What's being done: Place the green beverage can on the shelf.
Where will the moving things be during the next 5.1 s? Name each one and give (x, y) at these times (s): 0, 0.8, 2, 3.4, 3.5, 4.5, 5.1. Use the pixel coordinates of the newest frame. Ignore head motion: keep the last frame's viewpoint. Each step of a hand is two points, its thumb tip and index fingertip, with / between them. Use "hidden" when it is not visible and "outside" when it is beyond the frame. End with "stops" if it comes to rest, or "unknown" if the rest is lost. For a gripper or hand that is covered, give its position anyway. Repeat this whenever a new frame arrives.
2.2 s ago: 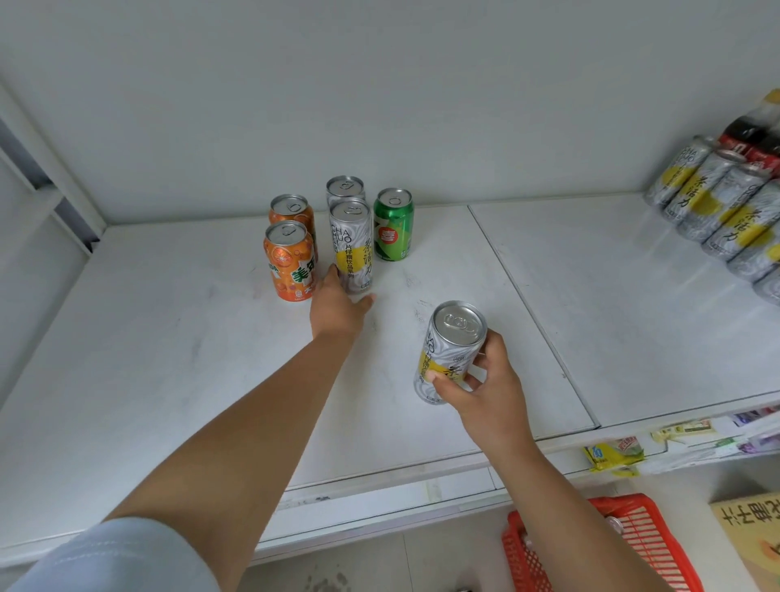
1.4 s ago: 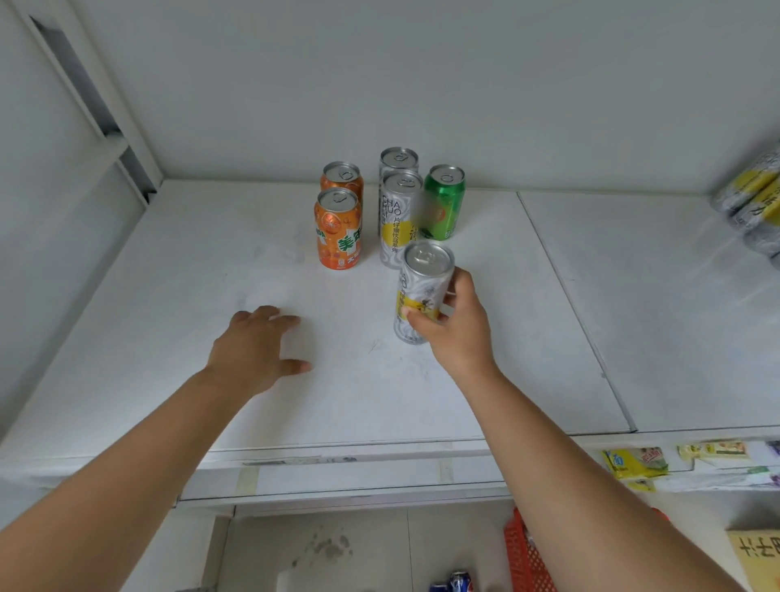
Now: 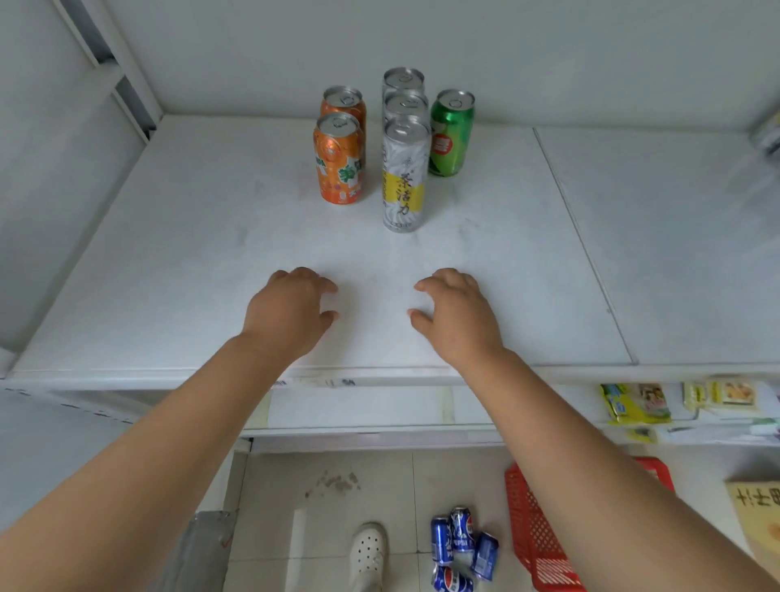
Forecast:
tall silver can with yellow band: hidden (634, 521) (563, 477) (549, 480) (548, 478) (621, 513) outside
orange soda can: hidden (610, 532) (610, 532) (555, 506) (554, 504) (658, 533) outside
left hand: (337, 311)/(337, 285) (570, 556)/(571, 538) (557, 493)/(551, 469) (551, 492)/(543, 472) (551, 491)/(543, 470) (620, 528)/(611, 498) outside/(736, 561)
right hand: (416, 312)/(422, 289) outside/(664, 563) (589, 533)/(584, 525) (559, 519)/(558, 490) (555, 518)/(554, 488) (660, 552)/(664, 517) outside

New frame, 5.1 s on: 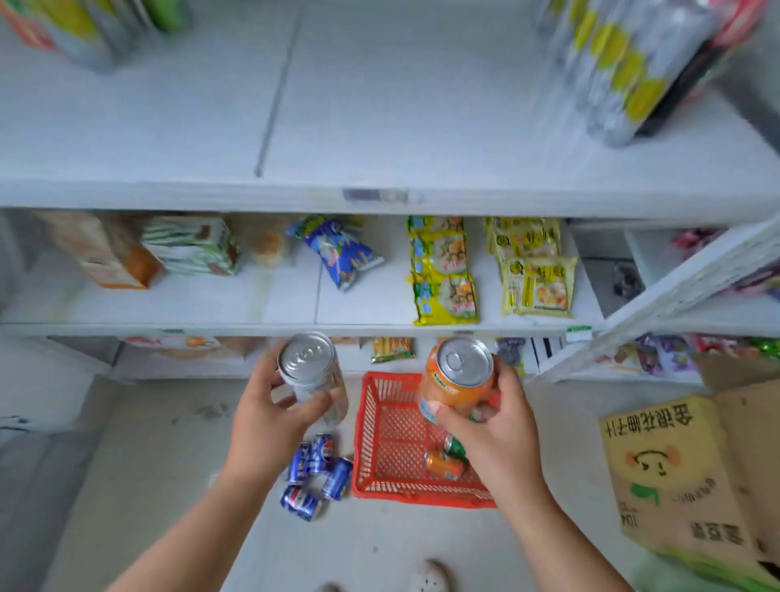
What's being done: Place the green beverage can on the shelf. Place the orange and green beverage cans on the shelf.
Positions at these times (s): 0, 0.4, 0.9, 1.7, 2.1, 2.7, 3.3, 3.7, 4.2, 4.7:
tall silver can with yellow band: (313, 375) outside outside outside outside (13, 3) (23, 10) stops
orange soda can: (456, 380) (190, 209) outside outside outside outside outside outside outside outside
left hand: (333, 397)/(308, 351) (50, 267)/outside outside outside outside (38, 8)/outside outside outside stops
right hand: (427, 409)/(465, 358) (213, 278)/(253, 190) outside outside/(11, 10) (39, 107)/(56, 50) (55, 105)/(98, 61) (14, 114)/(22, 55) outside outside outside

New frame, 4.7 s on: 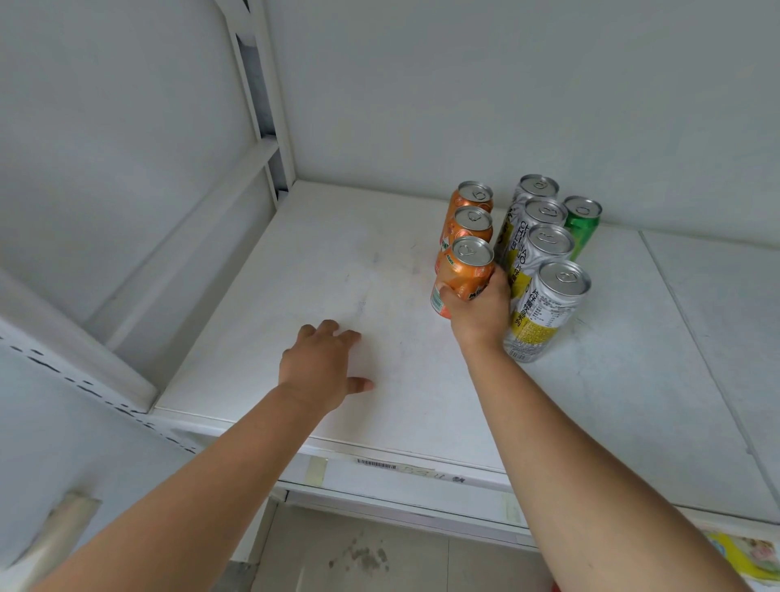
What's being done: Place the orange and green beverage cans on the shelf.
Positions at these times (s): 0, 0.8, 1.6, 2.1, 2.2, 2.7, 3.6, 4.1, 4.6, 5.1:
left hand: (370, 377)/(356, 325) (490, 512)/(497, 489) outside outside outside outside outside outside outside outside
right hand: (439, 285)/(482, 263) (593, 553)/(596, 522) outside outside outside outside outside outside outside outside

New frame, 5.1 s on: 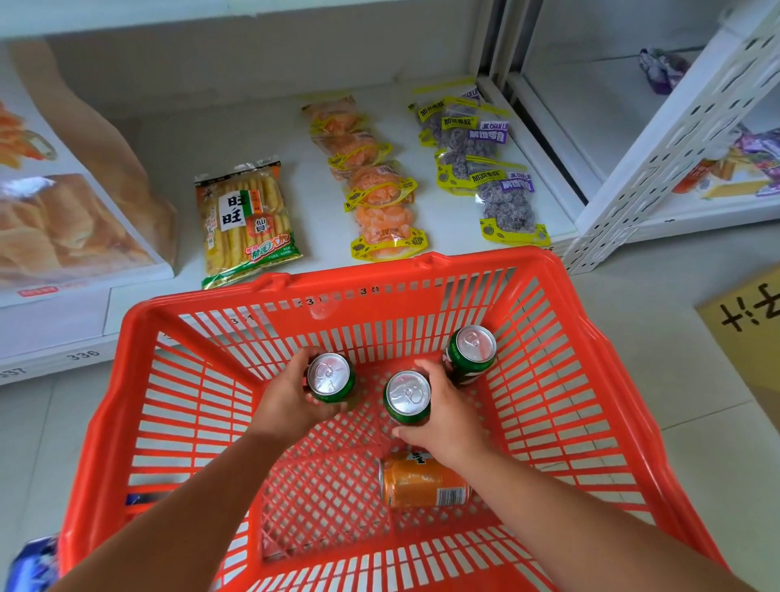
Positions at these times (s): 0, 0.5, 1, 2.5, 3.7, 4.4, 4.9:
green 7UP can: (408, 399) (412, 393) (450, 332) hidden hidden hidden hidden
left hand: (348, 414)/(331, 361) (344, 419)/(327, 372) (109, 502)/(16, 258) unknown
right hand: (391, 429)/(410, 360) (397, 427)/(416, 375) (378, 486)/(450, 312) unknown

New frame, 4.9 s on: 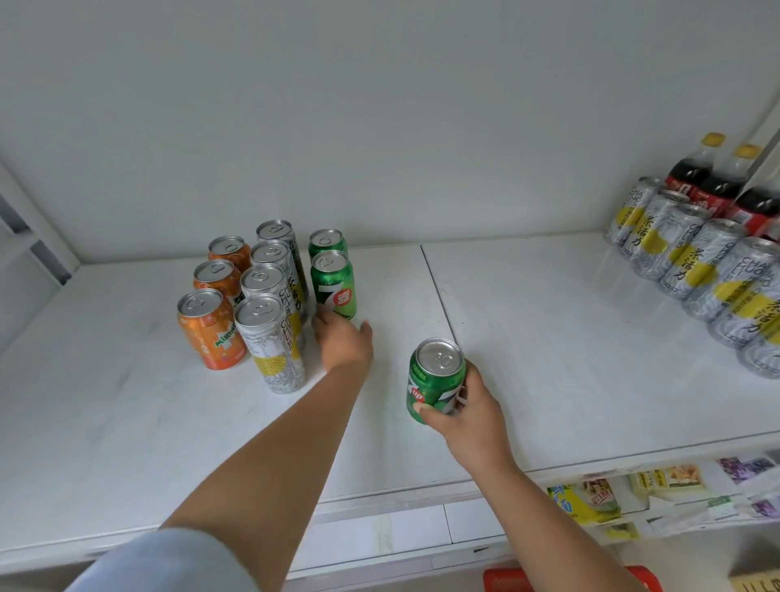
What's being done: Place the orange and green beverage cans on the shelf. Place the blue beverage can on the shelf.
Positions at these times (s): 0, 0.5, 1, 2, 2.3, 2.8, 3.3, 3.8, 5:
green 7UP can: (435, 381) (429, 379) (352, 340) (333, 312) stops
left hand: (366, 328)/(320, 309) (290, 467)/(274, 425) (245, 465)/(218, 427) (244, 468)/(216, 430) (236, 489)/(222, 452) outside outside outside outside
right hand: (412, 409)/(438, 368) (408, 406)/(434, 366) (334, 364)/(362, 326) (319, 346)/(362, 315) (332, 414)/(354, 372) outside outside outside outside

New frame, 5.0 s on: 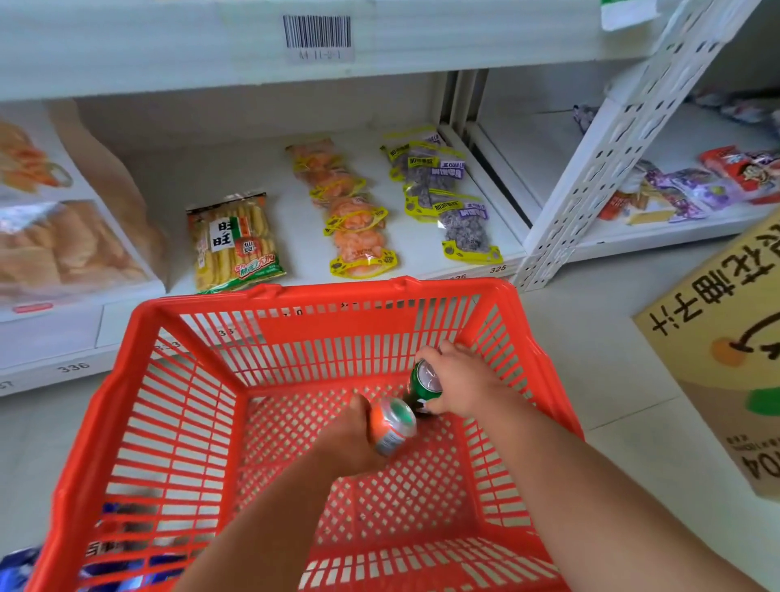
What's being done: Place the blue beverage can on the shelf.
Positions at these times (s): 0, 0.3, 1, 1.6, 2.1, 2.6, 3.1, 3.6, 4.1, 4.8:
orange soda can: (389, 425) (343, 392) (345, 402) (315, 394) hidden hidden hidden hidden hidden hidden
green 7UP can: (425, 387) (415, 385) (412, 380) (399, 381) (298, 256) hidden hidden hidden hidden hidden
left hand: (382, 461)/(369, 412) (348, 425)/(333, 380) (350, 418)/(347, 366) (333, 420)/(308, 378) outside unknown
right hand: (420, 408)/(418, 357) (413, 406)/(412, 352) (410, 404)/(413, 346) (387, 401)/(398, 357) (225, 397)/(323, 205) unknown

